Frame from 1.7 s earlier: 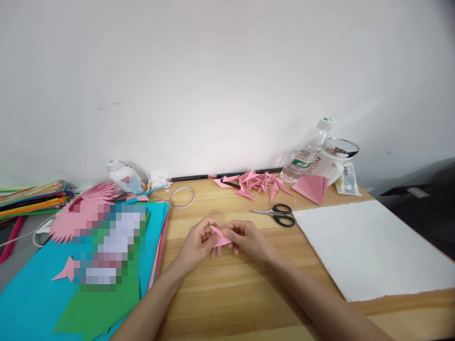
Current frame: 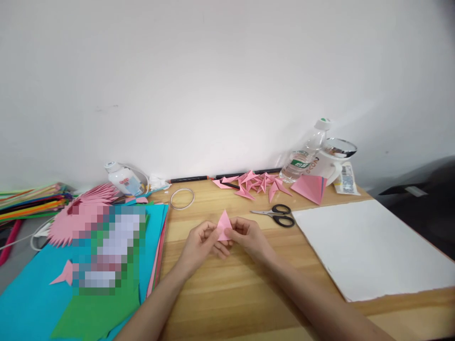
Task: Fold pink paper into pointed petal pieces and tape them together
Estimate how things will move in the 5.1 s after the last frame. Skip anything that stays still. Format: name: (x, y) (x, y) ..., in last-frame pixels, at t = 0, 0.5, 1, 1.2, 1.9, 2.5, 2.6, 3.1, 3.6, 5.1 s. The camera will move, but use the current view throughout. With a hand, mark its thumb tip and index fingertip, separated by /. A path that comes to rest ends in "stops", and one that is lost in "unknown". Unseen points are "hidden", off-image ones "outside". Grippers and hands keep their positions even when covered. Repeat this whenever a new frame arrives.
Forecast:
pink folded paper petal: (224, 226) (225, 228) (225, 229) (225, 228) (224, 230) (223, 238) (223, 238) (224, 231) (221, 234) (224, 226)
left hand: (224, 230)/(222, 235) (223, 230)/(224, 245) (225, 238)/(225, 244) (226, 240)/(224, 246) (225, 232)/(226, 239) (224, 237)/(223, 239) (226, 237)/(222, 240) (226, 235)/(222, 243) (224, 232)/(222, 237) (224, 230)/(219, 235)

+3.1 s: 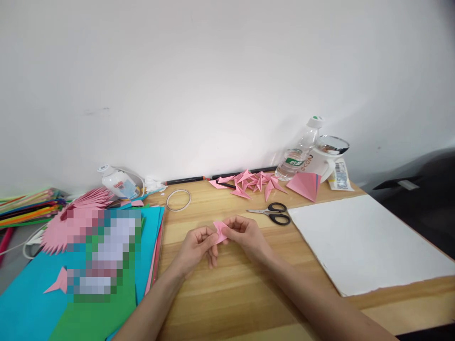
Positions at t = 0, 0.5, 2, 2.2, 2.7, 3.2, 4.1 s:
pink folded paper petal: (220, 232) (217, 236) (220, 227) (223, 227) stops

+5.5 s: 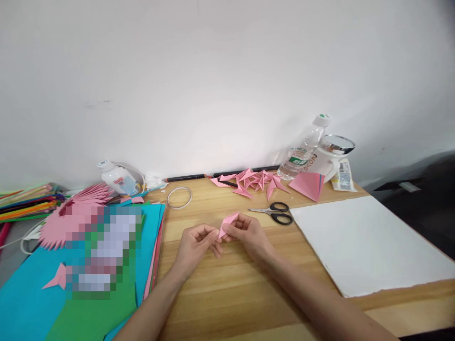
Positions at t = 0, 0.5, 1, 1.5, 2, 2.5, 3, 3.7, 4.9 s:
left hand: (223, 232)/(221, 241) (227, 235)/(224, 241) (223, 232)/(223, 233) (222, 233)/(224, 234) (222, 233)/(225, 235) (226, 236)/(225, 242) (227, 238)/(222, 247) (221, 234)/(217, 245) (227, 236)/(225, 250)
right hand: (224, 226)/(225, 227) (222, 231)/(225, 230) (225, 230)/(223, 221) (225, 228)/(226, 224) (229, 224)/(230, 226) (222, 234)/(223, 225) (220, 235)/(227, 232) (227, 219)/(230, 228) (221, 235)/(223, 236)

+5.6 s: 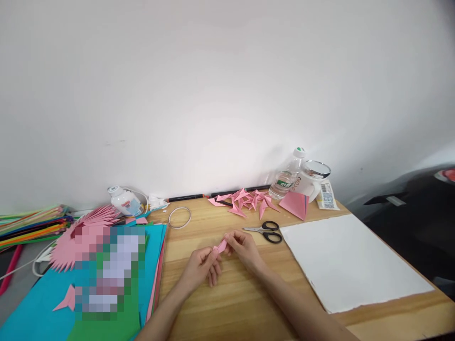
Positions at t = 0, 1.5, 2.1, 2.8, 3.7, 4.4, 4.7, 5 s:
pink folded paper petal: (221, 246) (215, 231) (208, 233) (204, 228) (206, 229) (208, 230) stops
pink folded paper petal: (237, 211) (237, 211) (237, 213) (221, 228) (227, 227) (218, 237) (223, 228) (222, 230)
left hand: (221, 250)/(221, 264) (218, 238)/(217, 240) (213, 236)/(211, 236) (210, 234)/(209, 232) (213, 236)/(211, 233) (215, 238)/(215, 234) (216, 238)/(216, 237) (217, 239)/(218, 237)
right hand: (226, 234)/(224, 244) (229, 236)/(222, 231) (246, 222)/(235, 215) (226, 227)/(229, 234) (228, 231)/(228, 226) (219, 241)/(216, 236) (225, 233)/(221, 230) (223, 235)/(220, 230)

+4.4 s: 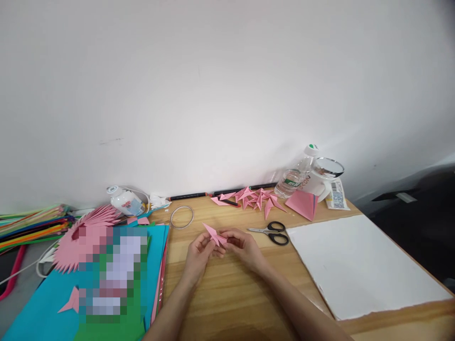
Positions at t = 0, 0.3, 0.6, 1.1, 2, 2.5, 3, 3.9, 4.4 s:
pink folded paper petal: (223, 241) (228, 232) (226, 233) (224, 235) (220, 235) (223, 234) stops
left hand: (219, 241)/(219, 237) (220, 242)/(220, 239) (221, 242)/(222, 240) (221, 243)/(222, 238) (219, 243)/(219, 240) (223, 244)/(223, 245) (224, 246)/(223, 248) (225, 246)/(224, 250) (225, 247)/(222, 251)
right hand: (224, 244)/(220, 239) (229, 236)/(225, 233) (228, 239)/(224, 233) (227, 241)/(223, 236) (225, 251)/(219, 238) (226, 243)/(225, 244) stops

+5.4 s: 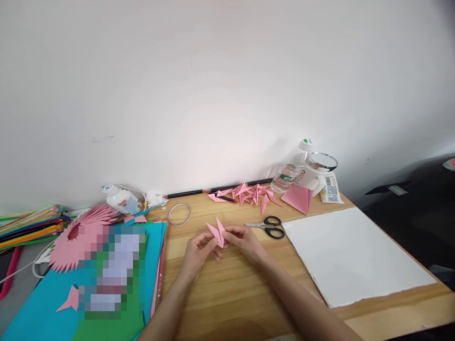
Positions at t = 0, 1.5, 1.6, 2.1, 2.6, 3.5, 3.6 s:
right hand: (225, 235)/(218, 237) (222, 238)/(216, 237) (222, 238)/(217, 237) (223, 238)/(216, 228) (221, 241)/(215, 223) (219, 245)/(214, 225) (220, 246)/(215, 225)

